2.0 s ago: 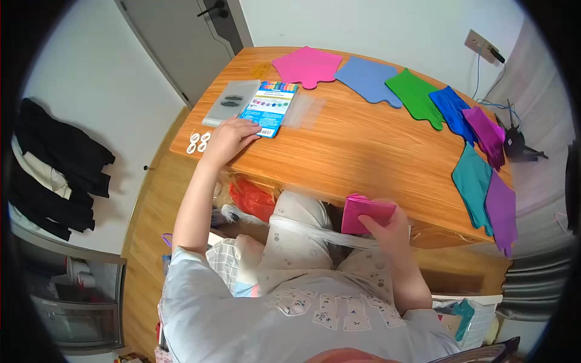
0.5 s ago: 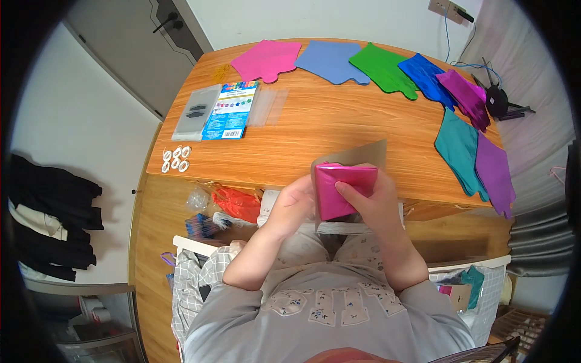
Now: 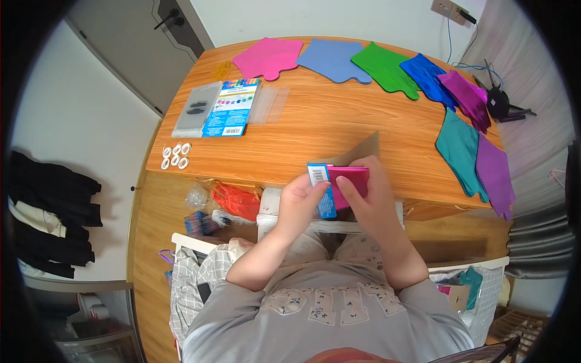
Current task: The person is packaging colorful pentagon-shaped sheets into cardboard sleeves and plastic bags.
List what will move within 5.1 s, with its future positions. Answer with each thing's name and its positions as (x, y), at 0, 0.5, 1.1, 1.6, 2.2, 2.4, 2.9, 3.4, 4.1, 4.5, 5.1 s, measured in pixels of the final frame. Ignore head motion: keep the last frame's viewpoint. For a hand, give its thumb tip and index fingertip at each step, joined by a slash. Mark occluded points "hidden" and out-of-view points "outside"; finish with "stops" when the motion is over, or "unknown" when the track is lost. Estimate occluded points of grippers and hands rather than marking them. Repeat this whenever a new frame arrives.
folded pink foil sheet: (347, 186) (345, 195) (334, 173) (331, 160) (332, 157) (335, 156) (336, 166) (325, 169) (320, 179) (331, 187) (315, 184)
cardboard sleeve with blue print: (345, 165) (336, 190) (344, 165) (334, 142) (330, 139) (330, 137) (330, 144) (320, 147) (312, 161) (322, 168) (305, 167)
white ribbon coil: (183, 163) (183, 163) (183, 163) (183, 163) (183, 163) (183, 163) (183, 163) (183, 163) (183, 163) (183, 164) (236, 182)
left hand: (324, 185)/(330, 170) (327, 194)/(329, 175) (312, 172)/(314, 159) (304, 171)/(309, 162) (304, 175)/(319, 169) (315, 171)/(319, 157) (316, 163)/(314, 156) (317, 155)/(311, 148) (276, 157)/(275, 144) (188, 169)/(182, 166) (234, 185)/(231, 176)
right hand: (338, 183)/(348, 166) (338, 177)/(342, 173) (354, 188)/(374, 178) (339, 187)/(334, 183) (347, 180)/(342, 171) (350, 177)/(346, 168) (351, 186)/(349, 178) (341, 189)/(339, 179) (339, 197)/(339, 187) (349, 199)/(349, 190) (332, 197)/(330, 189)

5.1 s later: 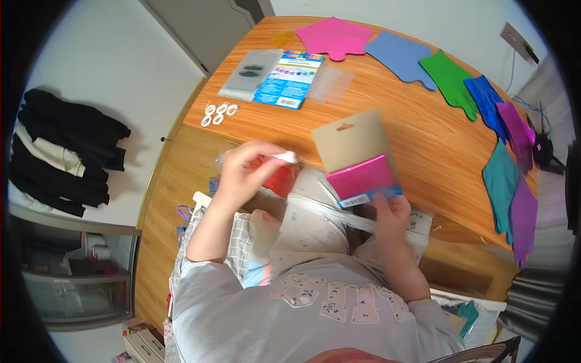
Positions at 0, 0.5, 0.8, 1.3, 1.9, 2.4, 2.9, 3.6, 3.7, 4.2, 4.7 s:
folded pink foil sheet: (361, 178) (357, 186) (361, 184) (385, 188) (386, 189) (418, 190) (424, 168) (341, 145) (337, 147) (334, 153) (350, 150)
cardboard sleeve with blue print: (356, 158) (368, 158) (369, 156) (378, 166) (378, 167) (416, 161) (427, 149) (351, 151) (348, 153) (342, 159) (361, 156)
clear plastic bag with printed warning: (251, 74) (251, 74) (251, 74) (260, 70) (253, 72) (331, 108) (445, 192) (416, 166) stops
left hand: (281, 159)/(280, 150) (361, 175)/(370, 173) (374, 156)/(371, 180) (261, 71)/(260, 64) (246, 72)/(244, 69) (397, 183)/(417, 164) (384, 203)/(398, 183) (326, 132)/(331, 119) (324, 134)/(330, 126) (328, 137)/(333, 140) (345, 134)/(349, 135)
right hand: (375, 196)/(375, 187) (373, 205)/(377, 188) (376, 202)/(379, 194) (397, 206)/(403, 192) (396, 207)/(401, 193) (423, 206)/(432, 196) (424, 191)/(430, 183) (423, 168)/(422, 161) (411, 163)/(412, 154) (404, 168)/(405, 161) (404, 173)/(404, 168)

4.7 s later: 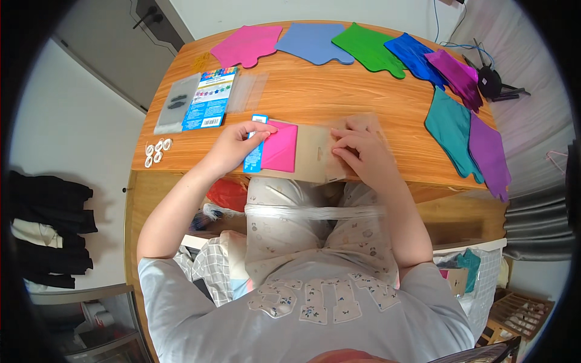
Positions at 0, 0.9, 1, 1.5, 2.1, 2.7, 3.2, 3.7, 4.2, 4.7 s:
folded pink foil sheet: (280, 147) (306, 150) (307, 151) (306, 151) (304, 151) (302, 151) (318, 152) (324, 153) stops
cardboard sleeve with blue print: (291, 150) (323, 150) (323, 150) (323, 150) (322, 150) (321, 150) (333, 150) (340, 152) stops
left hand: (269, 134)/(275, 134) (301, 163)/(307, 129) (303, 168)/(309, 135) (306, 172)/(311, 137) unknown
right hand: (339, 152)/(338, 147) (334, 162)/(331, 143) (335, 162)/(331, 143) (341, 156)/(336, 135) (332, 158)/(330, 136) (334, 153)/(330, 139) (332, 161)/(330, 144) (333, 177)/(333, 137) (332, 177)/(332, 133) (333, 178)/(334, 126)

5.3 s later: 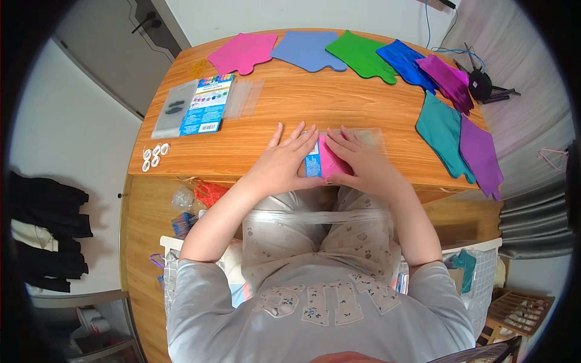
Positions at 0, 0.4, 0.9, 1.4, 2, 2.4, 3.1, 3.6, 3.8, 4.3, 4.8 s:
folded pink foil sheet: (333, 158) (333, 158) (336, 157) (335, 157) (339, 158) (334, 182) (325, 197) (301, 162) (300, 162) (300, 162) (311, 161)
cardboard sleeve with blue print: (342, 156) (341, 157) (342, 156) (342, 156) (344, 157) (340, 183) (334, 196) (306, 159) (304, 160) (304, 160) (313, 158)
clear plastic bag with printed warning: (347, 156) (346, 156) (346, 156) (344, 156) (345, 157) (340, 183) (329, 196) (303, 162) (299, 168) (299, 168) (311, 163)
left hand: (321, 182)/(317, 132) (317, 179)/(318, 132) (319, 178)/(323, 132) (314, 177)/(324, 136) (324, 177)/(326, 135) (310, 193)/(317, 195) (292, 202)/(296, 201) (292, 191)/(298, 193) (282, 236)/(288, 233) (183, 348)/(199, 323) (297, 186)/(307, 170)
right hand: (329, 182)/(327, 137) (335, 183)/(325, 149) (335, 184)/(325, 150) (338, 184)/(330, 147) (336, 191)/(327, 155) (333, 215)/(324, 187) (373, 196)/(368, 189) (329, 144)/(324, 130) (283, 110)/(278, 107) (260, 109)/(256, 107) (342, 139)/(345, 133)

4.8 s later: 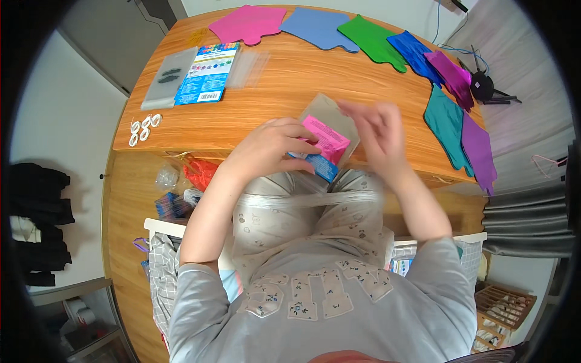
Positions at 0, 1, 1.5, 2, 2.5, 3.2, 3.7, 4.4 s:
folded pink foil sheet: (324, 139) (336, 133) (342, 144) stops
thin clear plastic straw: hidden (369, 161) (366, 161) (361, 150) (358, 146) (353, 139) (351, 134) (352, 134)
left hand: (306, 164)/(317, 148) (341, 165)/(341, 148) (348, 170)/(346, 119) (348, 172)/(346, 122) unknown
right hand: (359, 119)/(364, 112) (373, 173)/(373, 167) (367, 170)/(365, 146) (367, 162)/(363, 150) (366, 163)/(364, 154) (365, 159)/(362, 152) (365, 158)/(361, 150) (362, 157)/(357, 148)

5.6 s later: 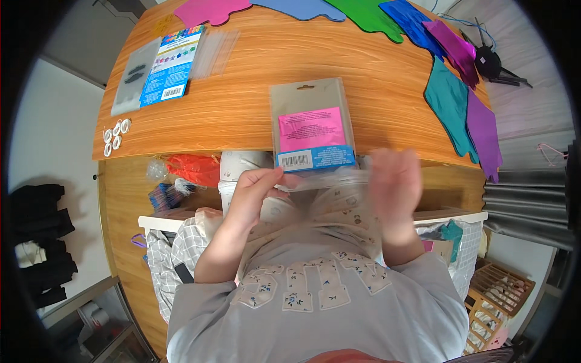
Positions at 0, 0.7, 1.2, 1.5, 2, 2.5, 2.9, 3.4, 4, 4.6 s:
folded pink foil sheet: (311, 129) (308, 130) (308, 133) (313, 133) (305, 150) (299, 168) (292, 180) (295, 169) (295, 177) (292, 177)
cardboard sleeve with blue print: (311, 123) (308, 125) (308, 126) (313, 123) (307, 136) (302, 152) (297, 165) (297, 156) (298, 161) (295, 163)
clear plastic bag with printed warning: (312, 131) (309, 133) (308, 127) (313, 123) (307, 136) (302, 152) (297, 165) (297, 156) (298, 161) (295, 163)
left hand: (278, 170)/(293, 178) (293, 178)/(295, 152) (289, 172)/(288, 156) (281, 164)/(280, 151) (297, 183)/(292, 157) (270, 188)/(286, 166) (302, 221)/(308, 214) (163, 197)/(163, 195) (173, 167)/(174, 163) (176, 178)/(173, 168)
right hand: (402, 168)/(398, 171) (339, 178)/(337, 157) (338, 169)/(340, 163) (341, 169)/(345, 155) (332, 192)/(329, 182) (313, 202)/(309, 190) (297, 207)/(294, 201) (305, 192)/(299, 184) (305, 201)/(300, 191) (304, 201)/(299, 192)

